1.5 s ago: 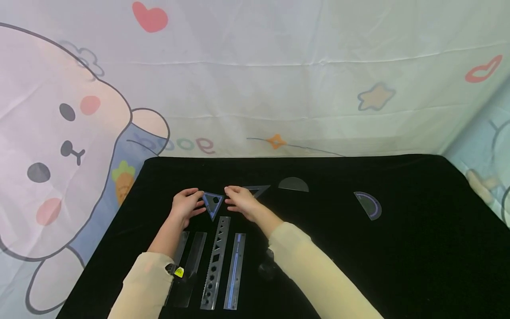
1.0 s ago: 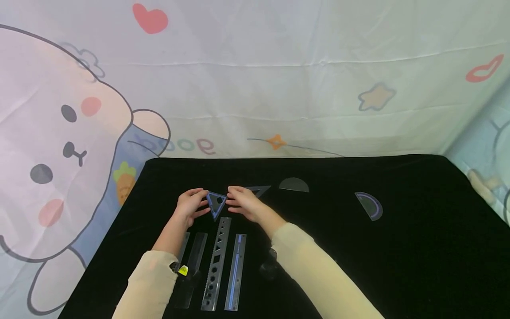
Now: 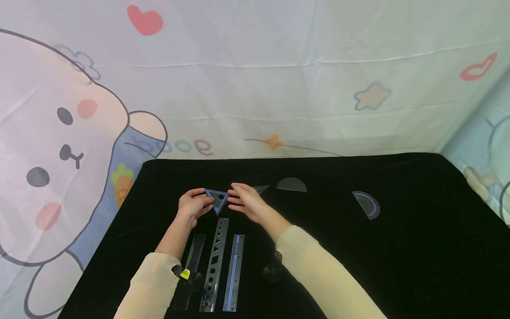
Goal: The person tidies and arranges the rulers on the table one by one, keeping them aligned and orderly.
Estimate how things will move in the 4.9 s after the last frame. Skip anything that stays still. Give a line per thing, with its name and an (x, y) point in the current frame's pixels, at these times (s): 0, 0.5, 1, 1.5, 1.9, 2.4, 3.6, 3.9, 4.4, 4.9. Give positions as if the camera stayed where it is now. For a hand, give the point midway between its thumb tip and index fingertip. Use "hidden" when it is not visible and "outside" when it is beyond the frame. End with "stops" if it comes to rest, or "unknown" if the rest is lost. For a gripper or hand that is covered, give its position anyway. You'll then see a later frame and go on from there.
blue-edged set square: (218, 199) (218, 198) (222, 200) (225, 203) (229, 212) (234, 223) (250, 248) (256, 252) (266, 261) (271, 276)
left hand: (210, 191) (210, 190) (212, 192) (216, 195) (222, 204) (224, 213) (242, 237) (248, 241) (257, 251) (261, 264)
right hand: (233, 183) (231, 183) (231, 189) (232, 196) (236, 203) (238, 212) (255, 234) (261, 238) (270, 247) (276, 262)

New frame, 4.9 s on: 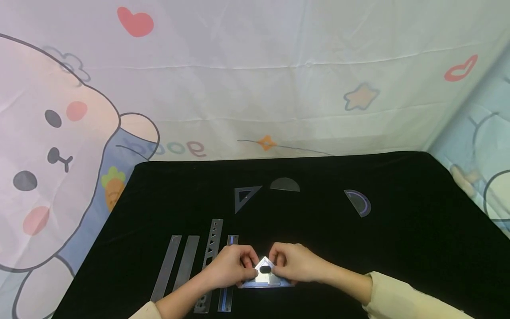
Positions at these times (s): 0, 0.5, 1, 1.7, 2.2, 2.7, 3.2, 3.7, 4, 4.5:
blue-edged set square: (265, 276) (266, 285) (266, 291) (267, 294) stops
left hand: (255, 264) (256, 273) (257, 278) (257, 280) (256, 282) (256, 281) (257, 270) (253, 245) (248, 227) (239, 210)
right hand: (270, 261) (271, 271) (271, 275) (272, 277) (271, 278) (271, 279) (269, 266) (266, 248) (264, 234) (264, 212)

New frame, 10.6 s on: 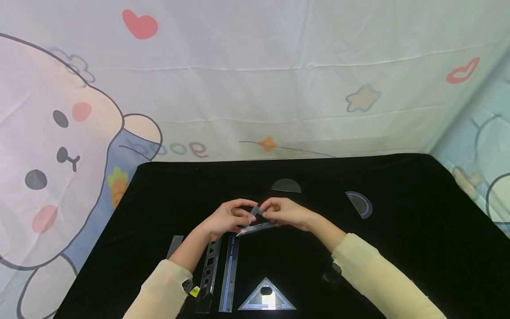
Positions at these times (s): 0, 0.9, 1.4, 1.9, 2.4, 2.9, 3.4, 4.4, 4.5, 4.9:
clear gray set square: (257, 221) (271, 236) (285, 245) (299, 258) (311, 269) (319, 280) (324, 284) (330, 291) stops
left hand: (252, 208) (263, 225) (276, 235) (289, 247) (299, 257) (307, 267) (312, 271) (316, 276) stops
right hand: (260, 209) (274, 223) (287, 233) (299, 244) (308, 254) (316, 263) (323, 269) (327, 275) stops

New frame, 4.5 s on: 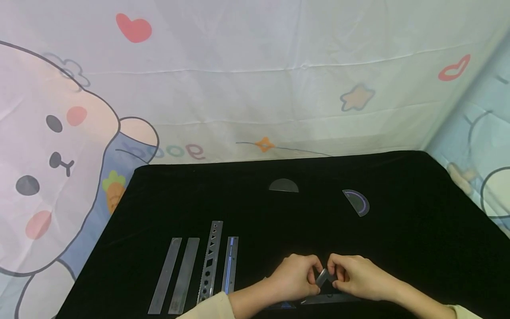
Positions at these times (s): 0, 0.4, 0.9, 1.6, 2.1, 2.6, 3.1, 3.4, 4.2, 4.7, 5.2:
left hand: (314, 274) (314, 276) (315, 276) (315, 276) (312, 269) (301, 240) (286, 212) (278, 202) (267, 187) (267, 180) (269, 176)
right hand: (326, 273) (326, 274) (326, 275) (324, 274) (323, 266) (318, 243) (312, 221) (308, 207) (306, 185) (300, 180) (297, 177)

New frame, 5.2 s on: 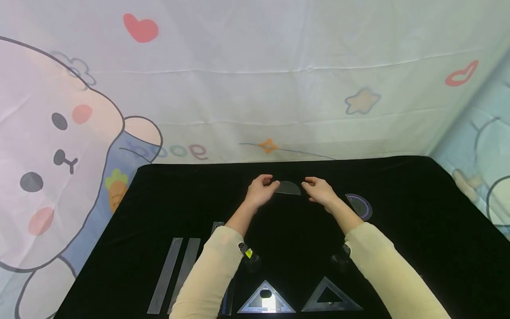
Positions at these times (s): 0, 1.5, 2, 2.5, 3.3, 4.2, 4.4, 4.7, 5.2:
clear plain protractor: (288, 188) (286, 190) (287, 192) (287, 195) (292, 204) (300, 216) (304, 221) (308, 224) (321, 234)
left hand: (272, 178) (274, 177) (274, 183) (275, 188) (282, 198) (291, 210) (293, 214) (298, 217) (309, 227)
right hand: (300, 180) (297, 181) (296, 181) (295, 184) (295, 192) (302, 206) (304, 210) (309, 213) (321, 222)

